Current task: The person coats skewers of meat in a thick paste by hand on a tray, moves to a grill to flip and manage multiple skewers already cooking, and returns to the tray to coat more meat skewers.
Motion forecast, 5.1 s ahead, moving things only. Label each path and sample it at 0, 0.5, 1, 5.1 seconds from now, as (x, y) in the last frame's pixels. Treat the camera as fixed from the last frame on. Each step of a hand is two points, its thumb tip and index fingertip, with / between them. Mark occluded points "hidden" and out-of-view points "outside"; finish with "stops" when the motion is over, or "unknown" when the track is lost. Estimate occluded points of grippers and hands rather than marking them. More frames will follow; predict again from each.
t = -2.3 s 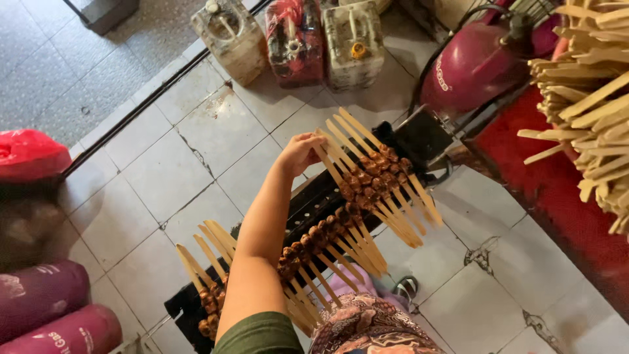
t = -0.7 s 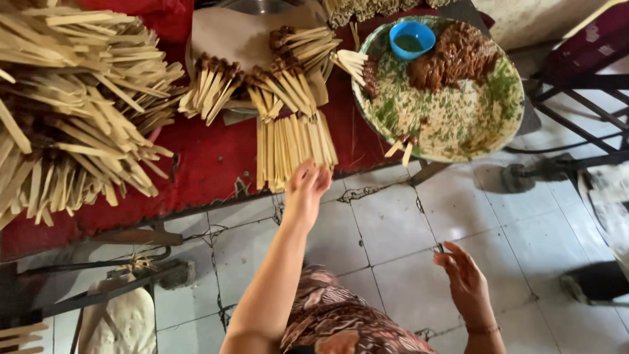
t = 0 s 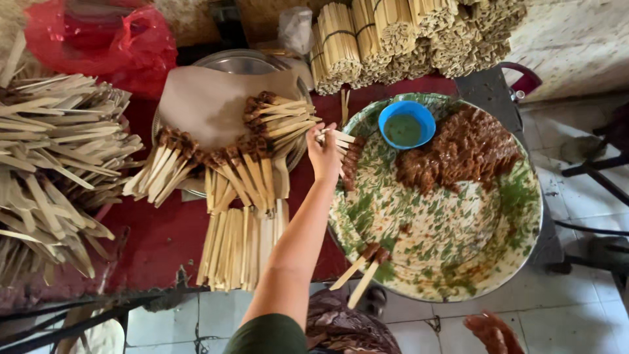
bunch of paste-coated meat skewers: (341, 150) (342, 170) (196, 303) outside
left hand: (332, 137)/(327, 133) (300, 164)/(297, 162) (163, 311)/(161, 306) outside
right hand: (502, 336)/(487, 318) (477, 253)/(460, 238) (260, 252)/(252, 223) outside

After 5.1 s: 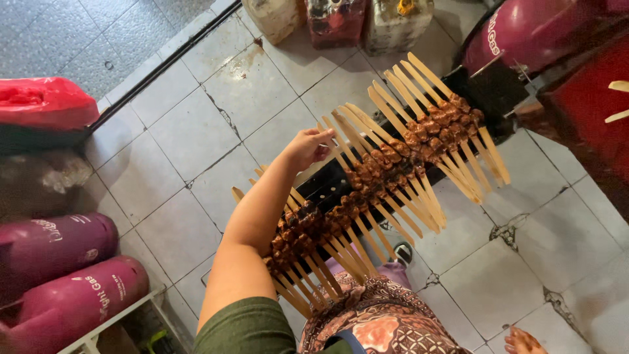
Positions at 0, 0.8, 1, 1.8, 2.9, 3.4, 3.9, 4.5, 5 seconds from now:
bunch of paste-coated meat skewers: (362, 149) (396, 160) (396, 160) hidden hidden hidden hidden hidden hidden
left hand: (334, 136)/(333, 143) (453, 239)/(447, 227) (581, 339)/(576, 324) outside outside outside outside outside outside
right hand: (509, 334)/(509, 325) outside outside outside outside outside outside outside outside

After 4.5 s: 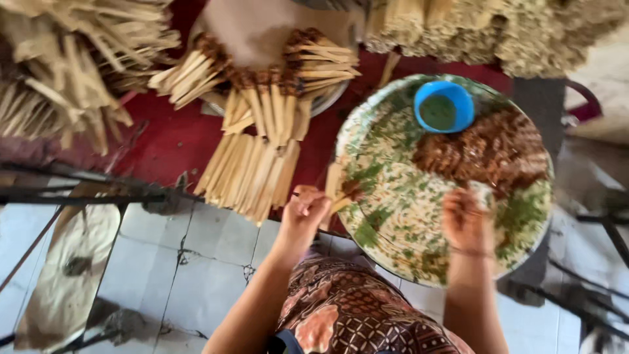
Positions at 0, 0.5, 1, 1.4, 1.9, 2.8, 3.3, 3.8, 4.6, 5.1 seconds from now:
flat bamboo skewer: (332, 192) (446, 215) (454, 206) (467, 212) (449, 201) (333, 191) stops
flat bamboo skewer: hidden hidden hidden hidden hidden hidden hidden hidden (367, 200) (447, 217)
left hand: (327, 204)/(326, 201) (426, 243)/(430, 228) (425, 237)/(431, 231) (439, 239)/(442, 232) (421, 220)/(426, 214) (318, 199)/(309, 181) (268, 202)/(265, 189) (281, 186)/(270, 183) (352, 223)/(360, 228) (418, 236)/(424, 234)
right hand: (468, 197)/(466, 199) (471, 197)/(458, 186) (483, 197)/(463, 181) (512, 203)/(465, 182) (486, 175)/(462, 176) (532, 176)/(531, 178) (488, 190)/(494, 185) (453, 190)/(449, 197) (505, 156)/(502, 152) (472, 198)/(462, 184)

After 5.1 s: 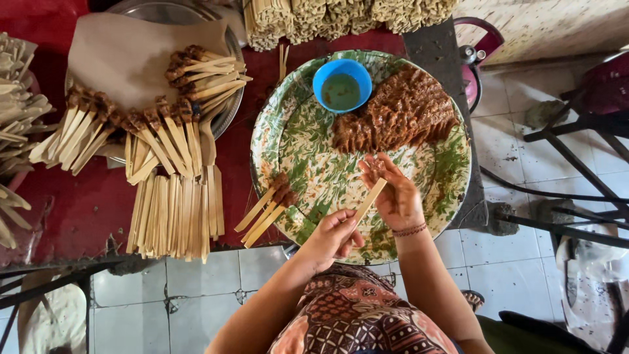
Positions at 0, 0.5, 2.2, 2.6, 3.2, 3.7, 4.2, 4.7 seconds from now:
flat bamboo skewer: (370, 200) (365, 188) (253, 196) (255, 202) stops
flat bamboo skewer: hidden hidden hidden hidden (198, 202) (353, 202) (357, 187) (370, 193)
left hand: (355, 225)/(362, 220) (355, 222)/(358, 212) (249, 211)/(254, 201) (229, 212)/(217, 210) (206, 224)/(219, 221) (344, 227)/(348, 221) (350, 217)/(353, 210) (356, 221)/(364, 214)
right hand: (391, 173)/(379, 161) (394, 163)/(368, 156) (382, 158)/(389, 156) (354, 184)/(350, 193) (410, 123)/(404, 122) (376, 183)/(368, 172) (380, 173)/(366, 159) (412, 167)/(368, 158)

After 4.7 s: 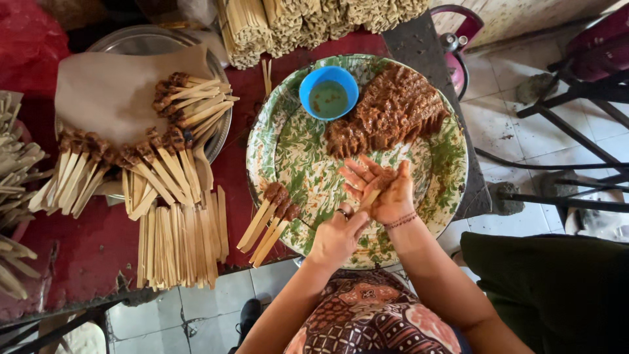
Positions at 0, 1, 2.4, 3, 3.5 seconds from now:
flat bamboo skewer: (371, 198) (255, 193) (253, 210) stops
flat bamboo skewer: hidden hidden (307, 211) (348, 203) (359, 199)
left hand: (360, 226)/(367, 218) (256, 213)/(258, 196) (310, 236)/(303, 217) (350, 218)/(352, 211) (351, 222)/(356, 207)
right hand: (409, 165)/(363, 162) (366, 157)/(369, 152) (357, 185)/(352, 185) (364, 173)/(356, 165) (414, 167)/(364, 163)

